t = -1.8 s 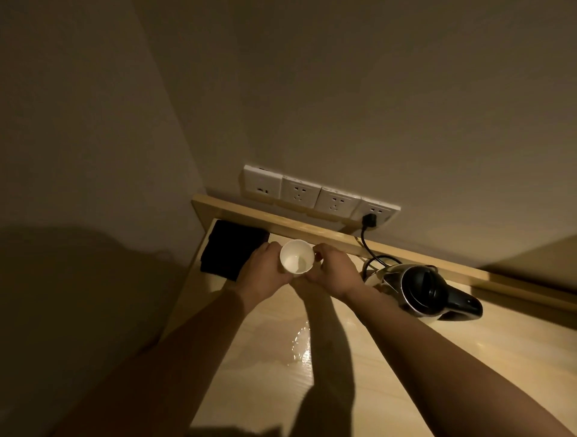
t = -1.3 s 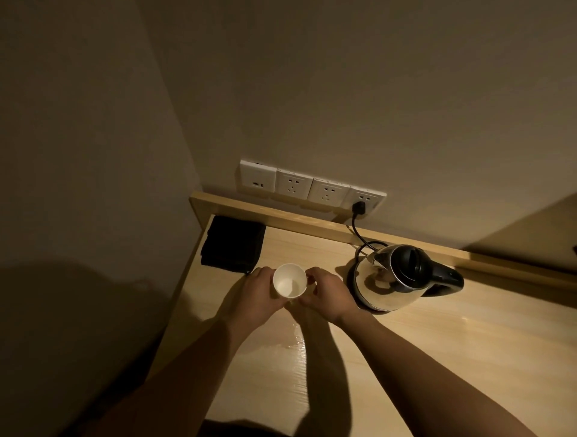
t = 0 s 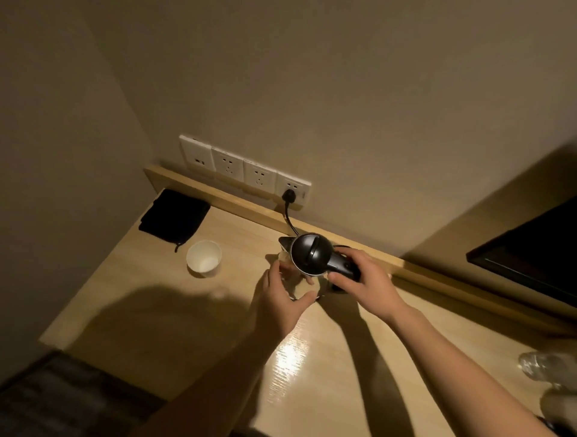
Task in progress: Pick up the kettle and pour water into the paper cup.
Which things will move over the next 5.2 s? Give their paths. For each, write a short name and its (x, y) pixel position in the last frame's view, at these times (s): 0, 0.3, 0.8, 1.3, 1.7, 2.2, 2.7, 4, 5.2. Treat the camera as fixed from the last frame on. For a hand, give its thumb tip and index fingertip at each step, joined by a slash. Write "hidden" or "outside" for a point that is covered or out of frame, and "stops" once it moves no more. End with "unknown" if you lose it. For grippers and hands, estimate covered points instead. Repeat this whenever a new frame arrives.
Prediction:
steel electric kettle with black handle: (308, 266) (307, 265) (289, 264) (249, 269) (251, 273) (252, 277) (251, 278) (255, 276) (285, 256)
left hand: (315, 294)/(292, 269) (323, 288)/(303, 262) (300, 284)/(280, 265) (256, 288)/(239, 267) (250, 284)/(242, 274) (242, 282)/(240, 276) (234, 278)/(241, 275) (238, 281)/(244, 277) (288, 277)/(271, 259)
right hand: (329, 276)/(333, 251) (328, 276)/(333, 249) (307, 271)/(309, 244) (255, 266)/(251, 244) (238, 259)/(248, 238) (231, 257)/(242, 239) (227, 254)/(239, 238) (225, 249)/(239, 235) (298, 261)/(301, 235)

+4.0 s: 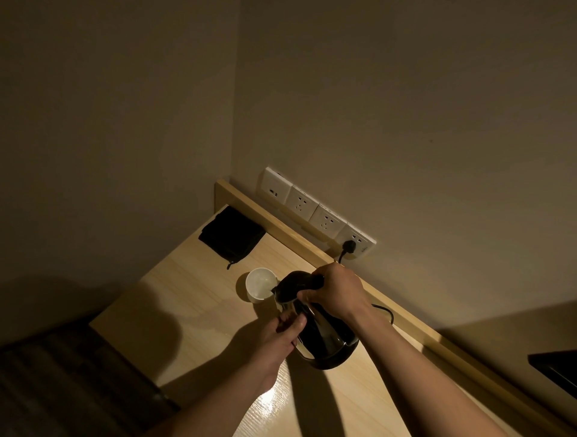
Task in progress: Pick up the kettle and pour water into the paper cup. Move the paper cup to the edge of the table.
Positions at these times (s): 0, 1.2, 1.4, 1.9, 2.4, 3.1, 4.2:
white paper cup: (261, 284) (261, 284) (261, 284) (261, 284) (261, 284) (262, 285) (279, 248)
steel electric kettle with black handle: (313, 319) (344, 306) (354, 311) (358, 320) stops
left hand: (306, 322)/(304, 317) (348, 329)/(333, 307) (362, 336)/(347, 313) (373, 347)/(347, 324) (336, 346)/(305, 304) (250, 302)/(255, 272) (273, 261)/(279, 238)
right hand: (299, 288)/(310, 277) (364, 318)/(371, 294) (379, 326)/(386, 302) (386, 341)/(391, 313) (368, 344)/(378, 318) (259, 304)/(283, 278) (273, 259)/(290, 246)

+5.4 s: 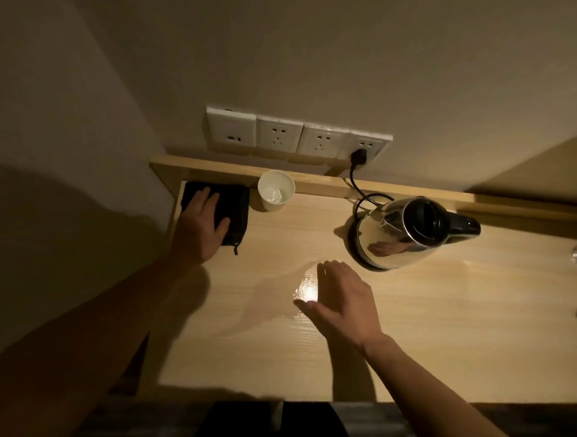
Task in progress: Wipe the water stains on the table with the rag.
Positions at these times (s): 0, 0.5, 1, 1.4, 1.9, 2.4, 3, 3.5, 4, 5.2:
black folded rag: (216, 214) (214, 212) (209, 235) (198, 285) (193, 336) (221, 351) (258, 244) (255, 252) (262, 268) (270, 391)
left hand: (224, 221)/(212, 200) (238, 217)/(228, 191) (239, 245)/(222, 212) (231, 300)/(212, 263) (217, 352)/(203, 316) (214, 367)/(215, 351) (285, 254)/(268, 225) (219, 272)/(204, 241) (217, 273)/(205, 241) (239, 318)/(231, 284)
right hand: (305, 297)/(327, 260) (288, 339)/(322, 290) (289, 342)/(323, 292) (289, 346)/(322, 296) (290, 349)/(322, 297) (291, 347)/(323, 296) (290, 341)/(323, 293) (231, 261)/(239, 229) (225, 277)/(240, 240) (252, 422)/(246, 392)

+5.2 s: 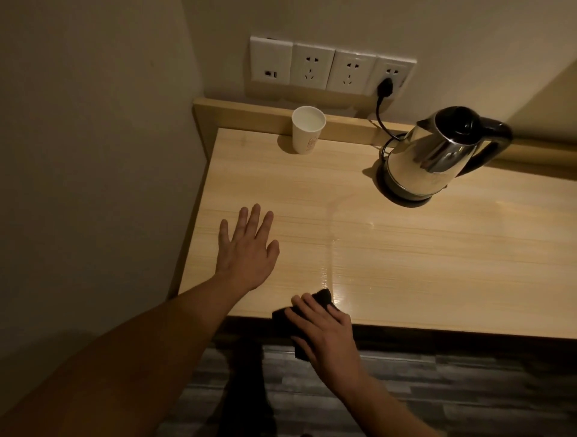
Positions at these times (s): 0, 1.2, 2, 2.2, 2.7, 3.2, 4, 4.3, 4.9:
black folded rag: (307, 319) (338, 195) (337, 286) (342, 309) (367, 192) (358, 191) (377, 301) (408, 327) (421, 222)
left hand: (275, 238)/(267, 208) (282, 238)/(265, 208) (281, 239)/(266, 209) (299, 244)/(289, 211) (327, 244)/(314, 215) (325, 248)/(314, 219) (326, 244)/(315, 213) (362, 250)/(348, 217) (363, 255)/(349, 227)
right hand: (293, 336)/(285, 308) (311, 200)/(319, 174) (317, 296)/(319, 266) (329, 320)/(324, 295) (369, 189)/(364, 177) (335, 197)/(339, 173) (360, 316)/(358, 290) (404, 318)/(395, 300) (401, 223)/(402, 204)

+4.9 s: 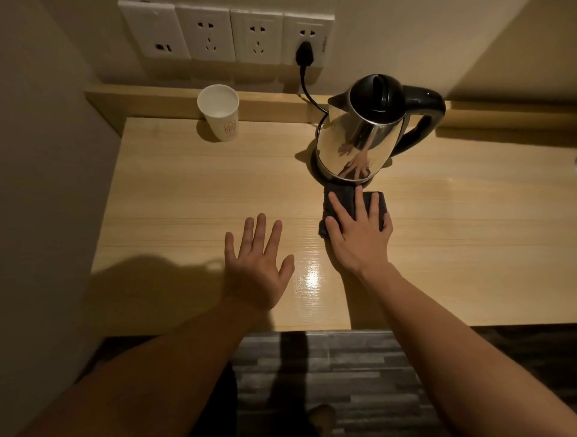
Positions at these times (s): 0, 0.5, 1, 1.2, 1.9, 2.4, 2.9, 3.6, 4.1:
black folded rag: (354, 213) (346, 271) (352, 318) (368, 322) (390, 223) (376, 310) (243, 294) (146, 152) (157, 132)
left hand: (289, 255)/(275, 224) (290, 253)/(275, 217) (290, 252)/(275, 217) (290, 254)/(275, 218) (287, 257)/(275, 221) (289, 254)/(275, 219) (233, 238)/(247, 258) (105, 123)/(116, 134) (126, 117)/(128, 122)
right hand: (332, 216)/(335, 192) (320, 285)/(322, 252) (341, 339)/(334, 313) (372, 333)/(361, 308) (367, 229)/(370, 205) (361, 328)/(356, 303) (279, 241)/(225, 251) (162, 124)/(164, 130) (174, 137)/(178, 108)

